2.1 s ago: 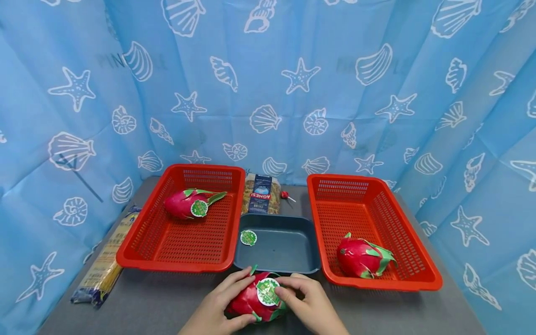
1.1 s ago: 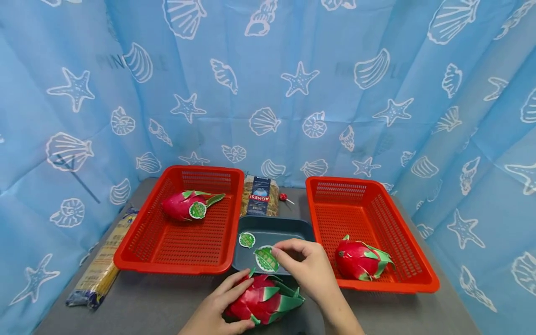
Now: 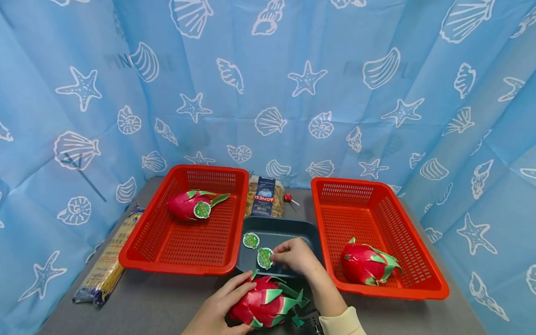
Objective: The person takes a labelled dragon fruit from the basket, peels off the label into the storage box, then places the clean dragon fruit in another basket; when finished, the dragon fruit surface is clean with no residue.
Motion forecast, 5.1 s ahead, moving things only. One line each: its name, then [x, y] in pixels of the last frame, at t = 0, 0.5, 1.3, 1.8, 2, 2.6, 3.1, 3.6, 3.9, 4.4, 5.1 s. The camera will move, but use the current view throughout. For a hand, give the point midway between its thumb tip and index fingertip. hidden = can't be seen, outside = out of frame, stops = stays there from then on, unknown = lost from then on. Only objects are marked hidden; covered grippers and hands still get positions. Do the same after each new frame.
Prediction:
red dragon fruit with short green tips: [262, 303] [262, 302] [262, 303] [262, 303] [261, 303] [260, 303] [262, 304] [265, 303] [281, 285] [347, 230] [357, 212]
left hand: [263, 303] [262, 304] [260, 304] [260, 304] [259, 304] [259, 305] [259, 307] [259, 306] [275, 294] [342, 238] [358, 215]
right hand: [276, 259] [275, 265] [301, 242] [344, 236] [365, 234] [442, 240] [447, 257] [430, 261] [435, 262] stops

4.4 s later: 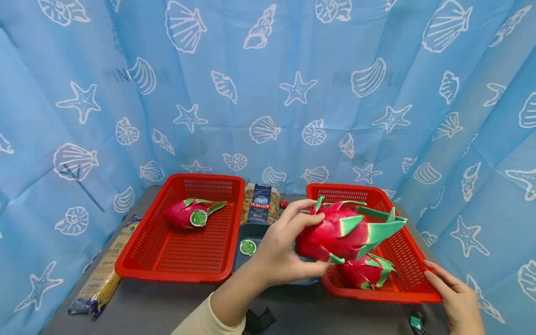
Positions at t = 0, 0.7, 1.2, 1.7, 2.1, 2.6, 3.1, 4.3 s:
red dragon fruit with short green tips: [337, 233] [351, 217] [353, 227] [354, 236] [355, 236] [345, 234] stops
left hand: [332, 240] [351, 219] [355, 228] [350, 239] [359, 236] [351, 245] [288, 245] [125, 227]

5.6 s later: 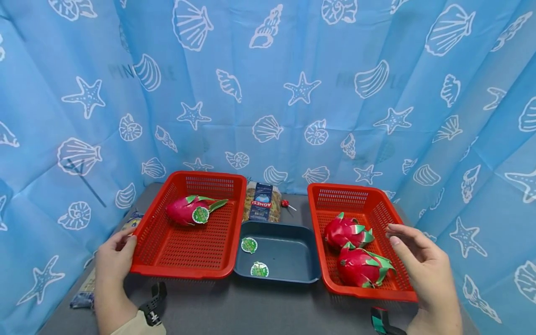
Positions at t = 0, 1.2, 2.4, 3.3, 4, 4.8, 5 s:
pink dragon fruit with long green tips: [189, 210] [189, 210] [188, 210] [190, 209] [179, 194] [224, 218] [241, 239]
round green and white label: [201, 215] [201, 215] [201, 215] [188, 212] [182, 190] [244, 212] [263, 235]
right hand: [395, 231] [270, 203] [210, 197] [205, 199] [206, 180] [257, 199] [273, 219]

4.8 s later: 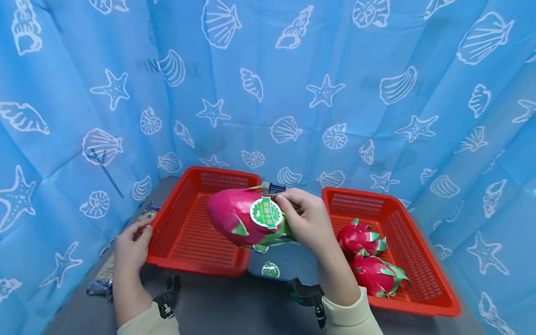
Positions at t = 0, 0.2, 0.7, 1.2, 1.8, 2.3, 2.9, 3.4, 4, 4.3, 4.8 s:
pink dragon fruit with long green tips: [247, 218] [263, 240] [280, 293] [269, 315] [270, 312] [270, 312] [271, 313] [272, 316] stops
round green and white label: [266, 213] [284, 238] [298, 292] [276, 315] [280, 303] [280, 300] [281, 309] stops
left hand: [155, 223] [155, 223] [154, 223] [154, 223] [159, 208] [225, 220] [274, 292] [277, 313] stops
right hand: [278, 200] [293, 222] [306, 273] [292, 299] [291, 298] [292, 297] [290, 299] [291, 300] [293, 297] [291, 312] [293, 302]

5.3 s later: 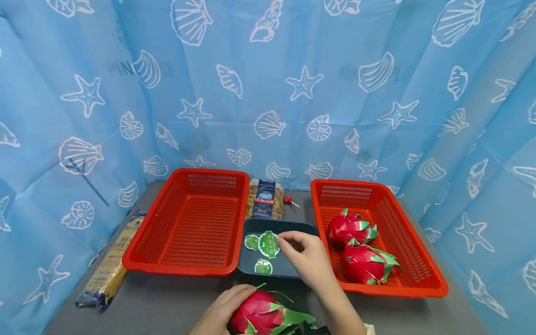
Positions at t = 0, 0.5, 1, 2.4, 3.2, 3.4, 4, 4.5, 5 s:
pink dragon fruit with long green tips: [261, 315] [262, 313] [261, 314] [260, 312] [260, 311] [259, 311] [259, 314] [259, 316] [265, 297]
round green and white label: [269, 245] [273, 246] [279, 254] [283, 254] stops
left hand: [264, 313] [263, 311] [263, 312] [262, 311] [262, 310] [262, 311] [264, 312] [265, 317] [263, 290]
right hand: [282, 241] [283, 246] [291, 253] [303, 230] [413, 220] [441, 225] [459, 245] [436, 248] [429, 249]

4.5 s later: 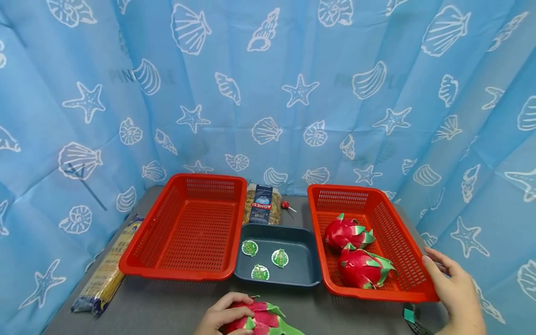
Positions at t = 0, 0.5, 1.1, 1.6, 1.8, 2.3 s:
pink dragon fruit with long green tips: [255, 321] [261, 300] [282, 192] [318, 174] [324, 178] [333, 193]
left hand: [261, 322] [259, 293] [282, 176] [325, 155] [332, 161] [340, 177]

